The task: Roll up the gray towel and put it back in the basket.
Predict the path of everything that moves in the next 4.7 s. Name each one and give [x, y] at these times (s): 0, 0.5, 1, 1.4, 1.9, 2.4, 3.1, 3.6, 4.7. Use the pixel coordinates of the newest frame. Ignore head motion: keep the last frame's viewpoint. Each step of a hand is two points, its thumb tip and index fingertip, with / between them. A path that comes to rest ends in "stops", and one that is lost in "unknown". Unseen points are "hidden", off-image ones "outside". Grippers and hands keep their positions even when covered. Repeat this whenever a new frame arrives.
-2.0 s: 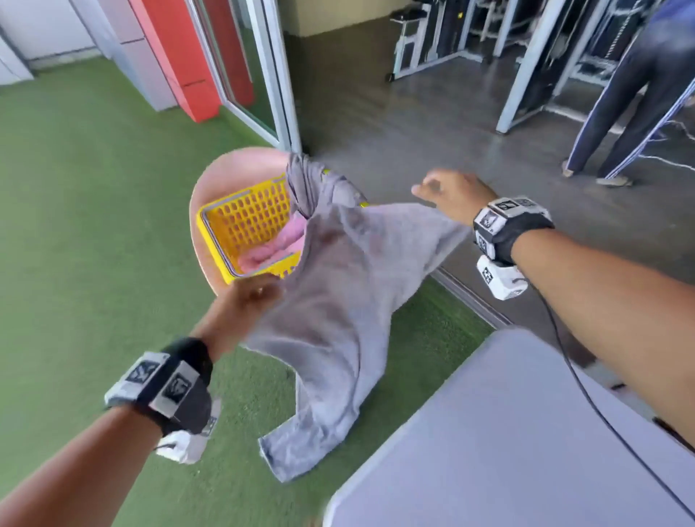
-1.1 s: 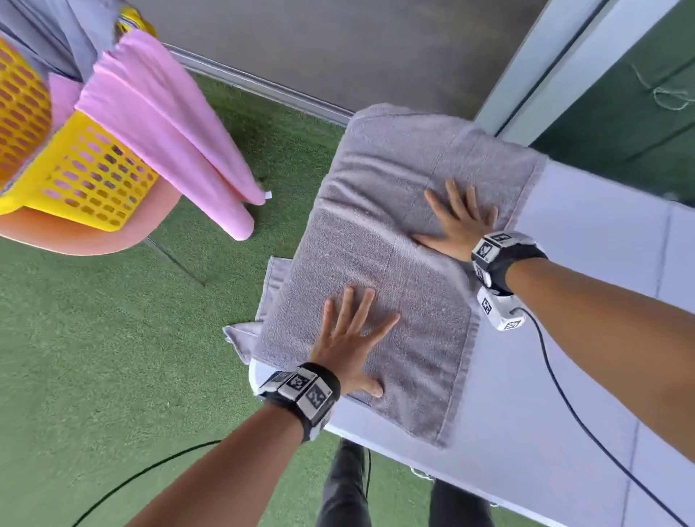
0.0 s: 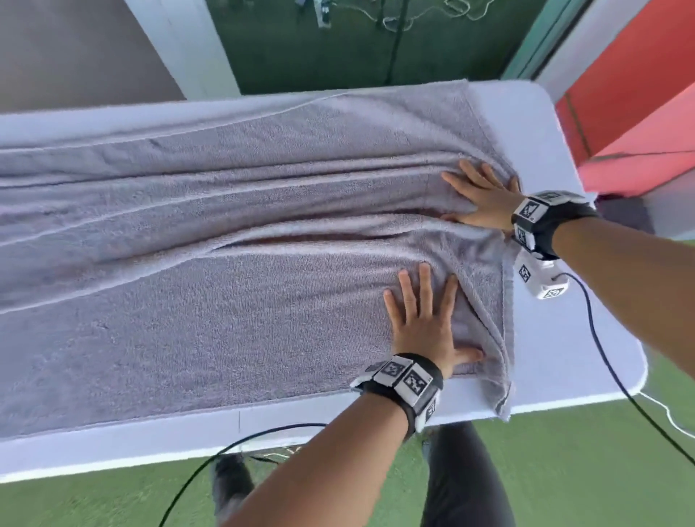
large gray towel: [119, 266] [85, 267] [30, 327] [19, 335] [5, 365] [137, 312] [118, 303] [29, 316] outside
left hand: [482, 357]/[450, 276] [429, 345]/[431, 308] [288, 404]/[301, 392] [296, 390]/[303, 389] [318, 425]/[324, 432] [132, 468]/[147, 448] outside/[10, 464] outside unknown
right hand: [446, 220]/[441, 173] [525, 266]/[515, 246] [522, 375]/[508, 352] [522, 386]/[513, 367] [554, 425]/[536, 405] [305, 439]/[298, 443] [121, 470]/[109, 468] outside unknown

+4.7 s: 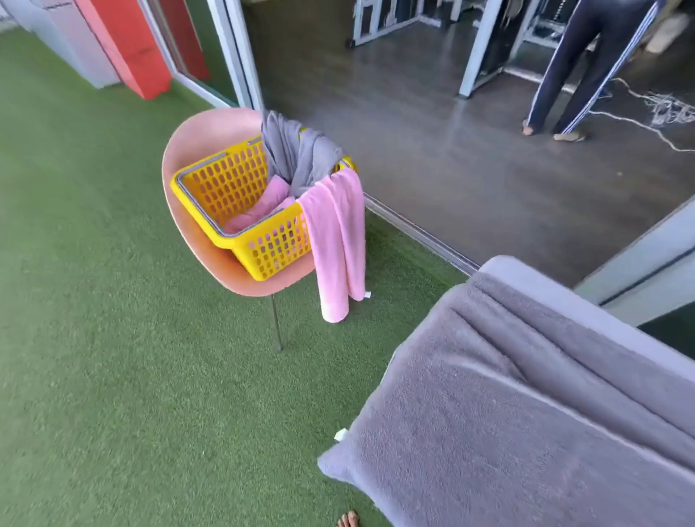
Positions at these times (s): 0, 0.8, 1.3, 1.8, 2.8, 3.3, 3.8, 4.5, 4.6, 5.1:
large gray towel: [619, 451] [619, 451] [619, 451] [619, 451] [651, 504] outside outside outside outside [609, 458]

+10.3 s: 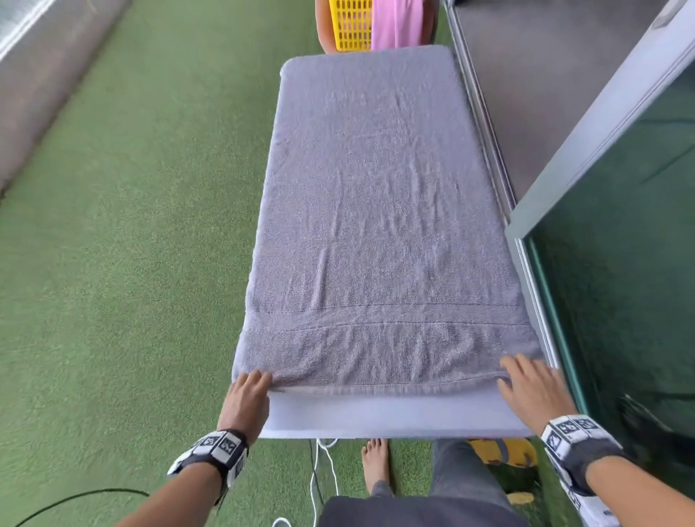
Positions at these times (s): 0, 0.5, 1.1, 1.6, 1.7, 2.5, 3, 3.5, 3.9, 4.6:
large gray towel: [380, 176] [381, 178] [381, 178] [381, 181] [381, 186] [379, 199] [379, 199] [380, 199] [380, 203] [381, 207]
left hand: [252, 412]/[267, 394] [251, 400]/[263, 387] [249, 390]/[259, 381] [230, 399]/[248, 389] [229, 406]/[249, 397] [238, 432]/[255, 425] [260, 441]/[261, 416] [249, 425]/[253, 425] [240, 410]/[247, 393] [257, 411]/[264, 415]
right hand: [507, 399]/[509, 379] [516, 402]/[506, 382] [534, 383]/[518, 376] [545, 401]/[539, 404] [546, 406]/[541, 409] [546, 418]/[543, 434] [515, 438]/[508, 421] [537, 427]/[525, 425] [538, 413]/[534, 400] [535, 416]/[526, 414]

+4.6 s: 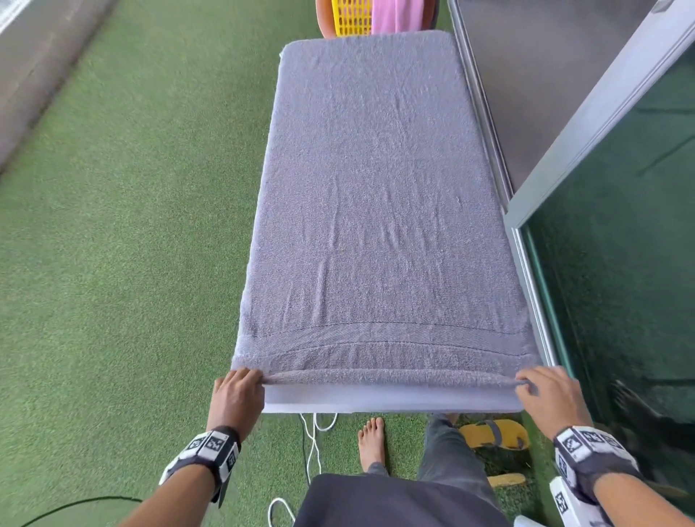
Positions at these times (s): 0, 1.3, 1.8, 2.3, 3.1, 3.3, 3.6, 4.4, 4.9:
large gray towel: [381, 185] [379, 196] [380, 199] [381, 205] [381, 207] [381, 210] [380, 213] [378, 234] [375, 228]
left hand: [256, 385]/[263, 389] [255, 388]/[264, 369] [252, 372]/[257, 358] [262, 366]/[271, 367] [258, 362]/[266, 344] [261, 376]/[273, 352] [266, 366]/[277, 361] [268, 420]/[274, 389] [257, 369]/[271, 353]
right hand: [529, 390]/[520, 389] [508, 387]/[502, 370] [519, 382]/[508, 369] [506, 368]/[502, 373] [511, 360]/[504, 351] [502, 375]/[497, 360] [501, 368]/[494, 353] [503, 421]/[498, 392] [513, 373]/[506, 363]

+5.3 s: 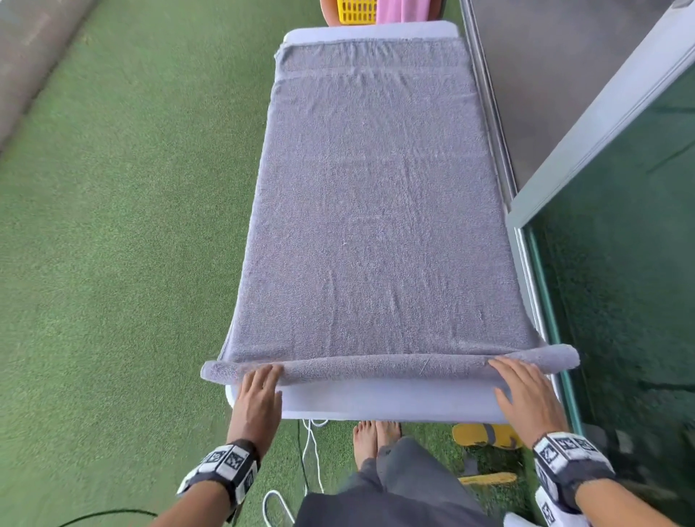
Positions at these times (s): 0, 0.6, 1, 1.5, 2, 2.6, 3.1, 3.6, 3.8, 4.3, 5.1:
large gray towel: [378, 223] [376, 223] [378, 246] [380, 255] [380, 256] [380, 263] [379, 272] [380, 280] [381, 270] [379, 273] [380, 292]
left hand: [277, 406]/[278, 371] [273, 380]/[273, 352] [265, 405]/[276, 399] [259, 404]/[273, 383] [257, 395]/[267, 369] [280, 420]/[280, 387] [277, 402]/[281, 387] [281, 385]/[285, 381] [282, 378]/[279, 352] [287, 380]/[278, 349] [277, 360]/[283, 338]
right hand: [499, 397]/[494, 366] [484, 380]/[487, 347] [487, 408]/[484, 392] [493, 397]/[484, 382] [488, 389]/[484, 366] [480, 416]/[478, 379] [482, 410]/[478, 380] [479, 384]/[476, 368] [473, 369]/[476, 336] [467, 369]/[472, 336] [471, 363]/[465, 338]

